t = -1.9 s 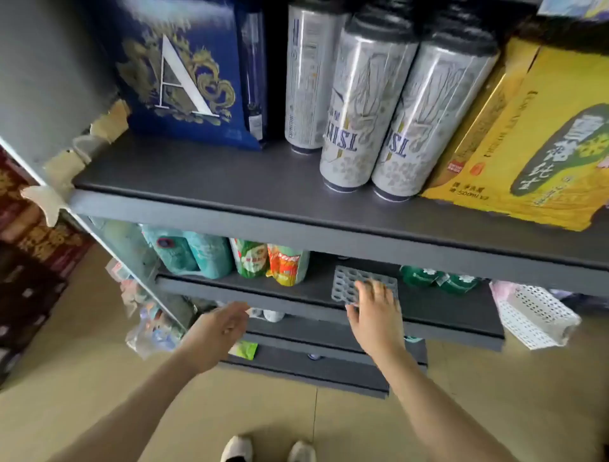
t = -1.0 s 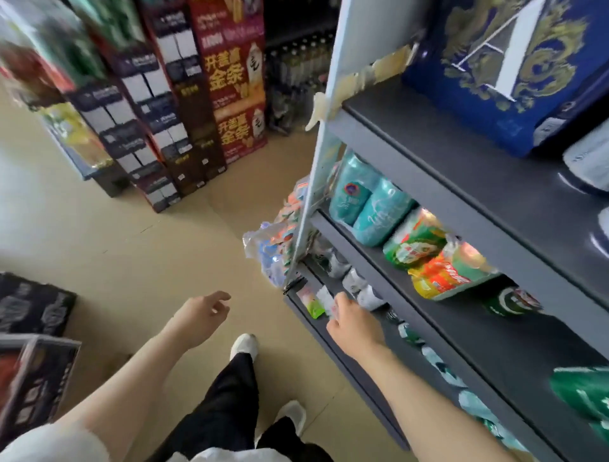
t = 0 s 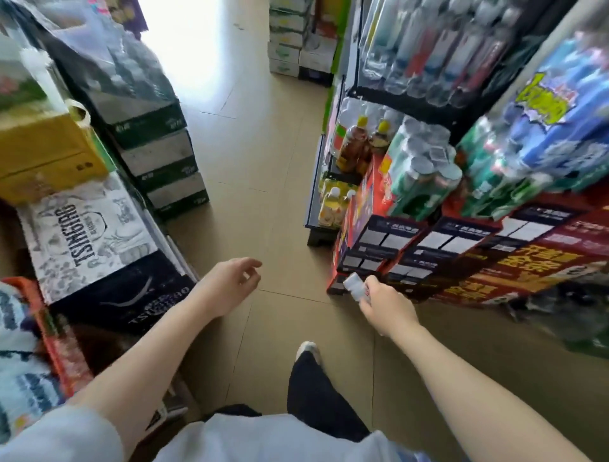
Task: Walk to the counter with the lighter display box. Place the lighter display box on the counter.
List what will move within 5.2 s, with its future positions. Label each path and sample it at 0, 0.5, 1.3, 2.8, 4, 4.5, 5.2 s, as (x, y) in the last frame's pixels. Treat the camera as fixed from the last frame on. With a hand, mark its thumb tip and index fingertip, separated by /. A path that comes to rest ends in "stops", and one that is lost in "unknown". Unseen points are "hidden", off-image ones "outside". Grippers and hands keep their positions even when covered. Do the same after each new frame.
clear plastic lighter display tray with oval holes: (357, 287) (268, 126) (243, 17) outside outside outside outside
left hand: (259, 274)/(263, 261) (219, 159)/(217, 158) (202, 24)/(201, 25) outside outside outside outside
right hand: (362, 295)/(368, 293) (275, 133)/(278, 129) (250, 19)/(251, 17) outside outside outside outside

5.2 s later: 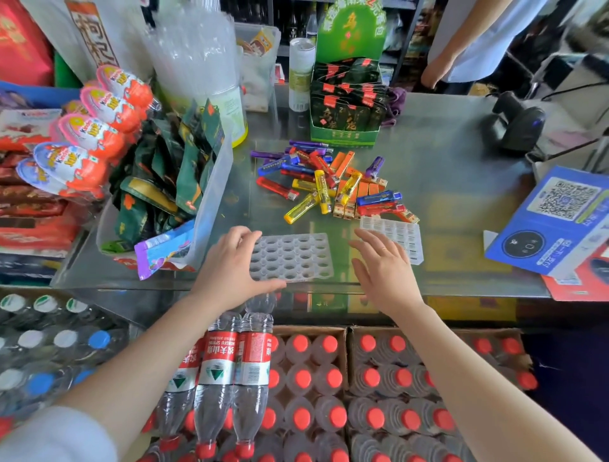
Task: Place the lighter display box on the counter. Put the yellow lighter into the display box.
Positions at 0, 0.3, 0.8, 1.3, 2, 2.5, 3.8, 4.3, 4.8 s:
yellow lighter: (301, 209) (301, 209) (295, 215) (297, 211) (277, 221) (271, 228) (267, 226) (267, 223) (270, 219)
yellow lighter: (323, 191) (323, 191) (323, 191) (323, 191) (323, 191) (323, 191) (277, 223) (268, 228) (267, 231)
right hand: (356, 259)/(353, 244) (319, 213)/(307, 207) (316, 206)/(296, 198) (296, 215)/(298, 208) (275, 221)/(275, 209) (273, 234)/(276, 219) (277, 227)/(277, 216) (271, 231)/(274, 223) (275, 233)/(287, 221)

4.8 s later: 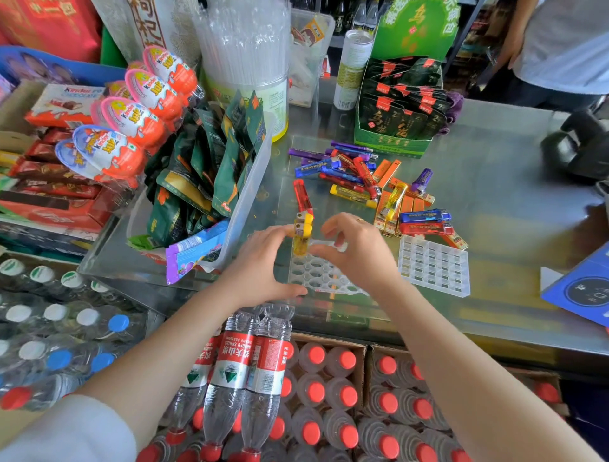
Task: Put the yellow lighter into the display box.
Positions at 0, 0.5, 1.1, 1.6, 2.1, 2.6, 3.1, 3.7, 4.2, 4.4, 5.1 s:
clear plastic lighter display tray with oval holes: (325, 271) (335, 261) (334, 260) (330, 267) (321, 274) (318, 275) (346, 268) (359, 263) (340, 264) (334, 273) (326, 274)
yellow lighter: (304, 227) (302, 223) (302, 225) (296, 230) (298, 232) (301, 227) (319, 229) (326, 225) (306, 227) stops
yellow lighter: (301, 241) (301, 236) (299, 237) (294, 245) (294, 246) (296, 239) (315, 239) (328, 234) (308, 236) stops
yellow lighter: (353, 196) (340, 199) (334, 221) (338, 249) (302, 263) (291, 259) (314, 256) (331, 248) (310, 253) stops
yellow lighter: (392, 204) (392, 204) (392, 204) (392, 204) (392, 204) (392, 204) (392, 204) (393, 189) (350, 247) (324, 265) (317, 261)
left hand: (307, 289)/(297, 227) (310, 286)/(299, 228) (307, 286)/(295, 228) (306, 291)/(293, 233) (309, 294)/(295, 235) (305, 292)/(298, 235) (318, 294)/(314, 236) (328, 289)/(319, 233) (315, 291)/(303, 233) stops
right hand: (309, 244)/(323, 232) (354, 198)/(355, 193) (349, 222)/(350, 210) (341, 230)/(344, 221) (314, 253)/(315, 239) (303, 248)/(308, 238) (358, 235)/(362, 227) (374, 207)/(383, 200) (356, 246)/(358, 236) (329, 262)/(328, 248) (324, 259)/(325, 246)

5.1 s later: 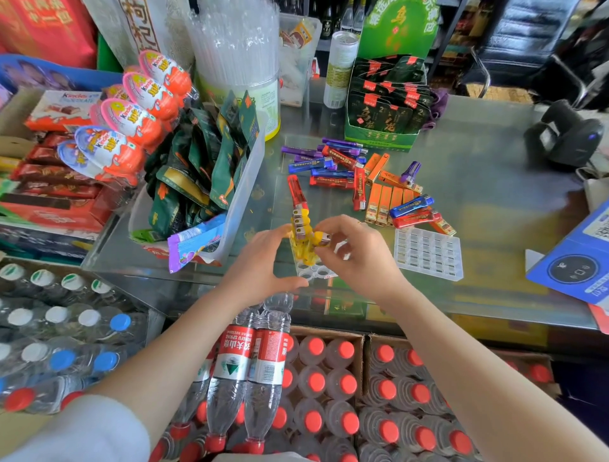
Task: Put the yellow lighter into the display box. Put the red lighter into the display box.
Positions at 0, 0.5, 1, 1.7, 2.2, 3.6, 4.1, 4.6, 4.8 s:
clear plastic lighter display tray with oval holes: (322, 263) (328, 254) (336, 246) (336, 244) (329, 249) stops
yellow lighter: (302, 237) (303, 236) (304, 232) (303, 227) (303, 224) (303, 233) stops
yellow lighter: (312, 246) (319, 249) (307, 249) (303, 244) (304, 242) (303, 250) stops
red lighter: (360, 189) (360, 189) (360, 189) (360, 189) (360, 189) (323, 221) (311, 217) stops
red lighter: (297, 191) (297, 191) (297, 191) (297, 191) (297, 191) (297, 191) (297, 191) (295, 182) (316, 189)
right hand: (319, 247)/(319, 234) (319, 240)/(328, 236) (294, 240)/(318, 217) (296, 244)/(318, 234) (326, 236)/(325, 226) (330, 216)/(327, 208) (309, 220)/(311, 211) (319, 206)/(288, 200) (321, 205)/(303, 199)

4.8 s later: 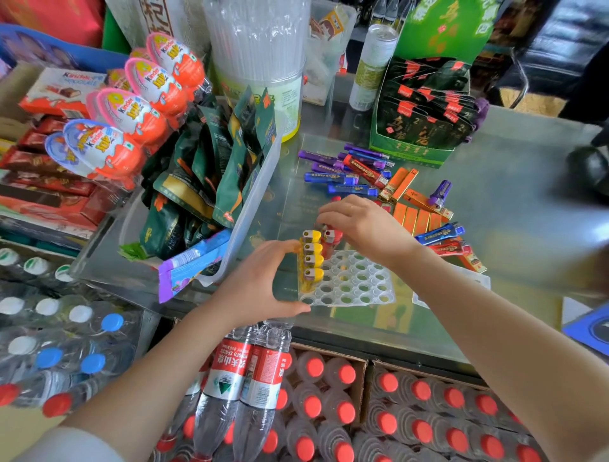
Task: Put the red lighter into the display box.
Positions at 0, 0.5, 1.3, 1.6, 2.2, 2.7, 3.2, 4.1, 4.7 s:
clear plastic lighter display tray with oval holes: (345, 278) (344, 280) (338, 282) (347, 277) (347, 275) (346, 276) (344, 279) (339, 281) (358, 273)
yellow lighter: (311, 237) (312, 235) (313, 234) (313, 232) (313, 230) (312, 228) (313, 228) (312, 228) (323, 229)
yellow lighter: (312, 250) (312, 245) (313, 244) (313, 243) (312, 241) (311, 239) (312, 238) (311, 239) (322, 238)
yellow lighter: (313, 262) (313, 257) (312, 255) (312, 254) (312, 252) (311, 249) (311, 249) (310, 249) (321, 248)
yellow lighter: (311, 279) (311, 276) (310, 275) (311, 274) (309, 271) (308, 268) (308, 268) (307, 269) (319, 268)
red lighter: (329, 241) (330, 242) (331, 230) (332, 229) (331, 227) (331, 226) (331, 226) (332, 225) (343, 225)
red lighter: (334, 208) (348, 254) (331, 250) (331, 250) (330, 248) (329, 245) (329, 245) (330, 237) (342, 236)
red lighter: (381, 205) (381, 205) (381, 205) (360, 212) (358, 223) (364, 269) (346, 271) (332, 266) (347, 264)
red lighter: (447, 248) (447, 248) (447, 248) (447, 248) (447, 248) (447, 248) (447, 248) (447, 248) (415, 247)
left hand: (309, 306)/(303, 243) (312, 306)/(302, 243) (310, 304)/(304, 242) (311, 301)/(304, 240) (310, 300)/(307, 239) (311, 299)/(303, 238) (311, 298)/(306, 240) (311, 299)/(303, 238) (324, 297)/(318, 240)
right hand: (337, 223)/(318, 215) (351, 247)/(360, 236) (329, 251)/(340, 249) (377, 216)/(366, 202) (367, 224)/(368, 216) (369, 263)/(365, 252) (350, 259)/(355, 247) (336, 270)/(341, 260) (419, 253)/(412, 241)

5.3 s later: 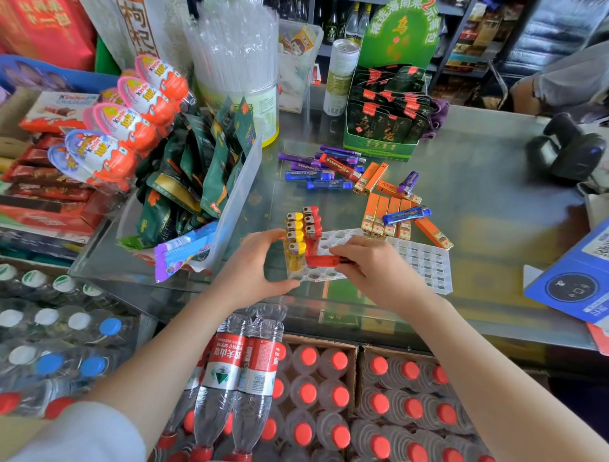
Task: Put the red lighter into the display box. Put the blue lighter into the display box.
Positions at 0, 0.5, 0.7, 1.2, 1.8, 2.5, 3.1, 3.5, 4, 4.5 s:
clear plastic lighter display tray with oval holes: (326, 254) (324, 261) (322, 263) (325, 260) (321, 263) (318, 264) (329, 255) (332, 253) (328, 258) (327, 260)
red lighter: (312, 239) (311, 236) (312, 234) (311, 238) (311, 234) (311, 231) (313, 229) (317, 228) (315, 232) (311, 234)
red lighter: (326, 260) (318, 253) (313, 252) (331, 249) (317, 253) (314, 250) (315, 250) (318, 248) (317, 252) (313, 254)
blue lighter: (406, 215) (406, 215) (406, 215) (406, 215) (406, 215) (406, 215) (406, 215) (392, 219) (349, 251) (345, 215)
right hand: (337, 262)/(329, 248) (324, 253)/(325, 241) (316, 256)/(316, 242) (334, 243)/(338, 238) (310, 251)/(329, 244) (306, 253)/(322, 246) (338, 245)/(341, 241) (406, 225)/(392, 214) (337, 236)/(334, 239) (333, 222)/(336, 231)

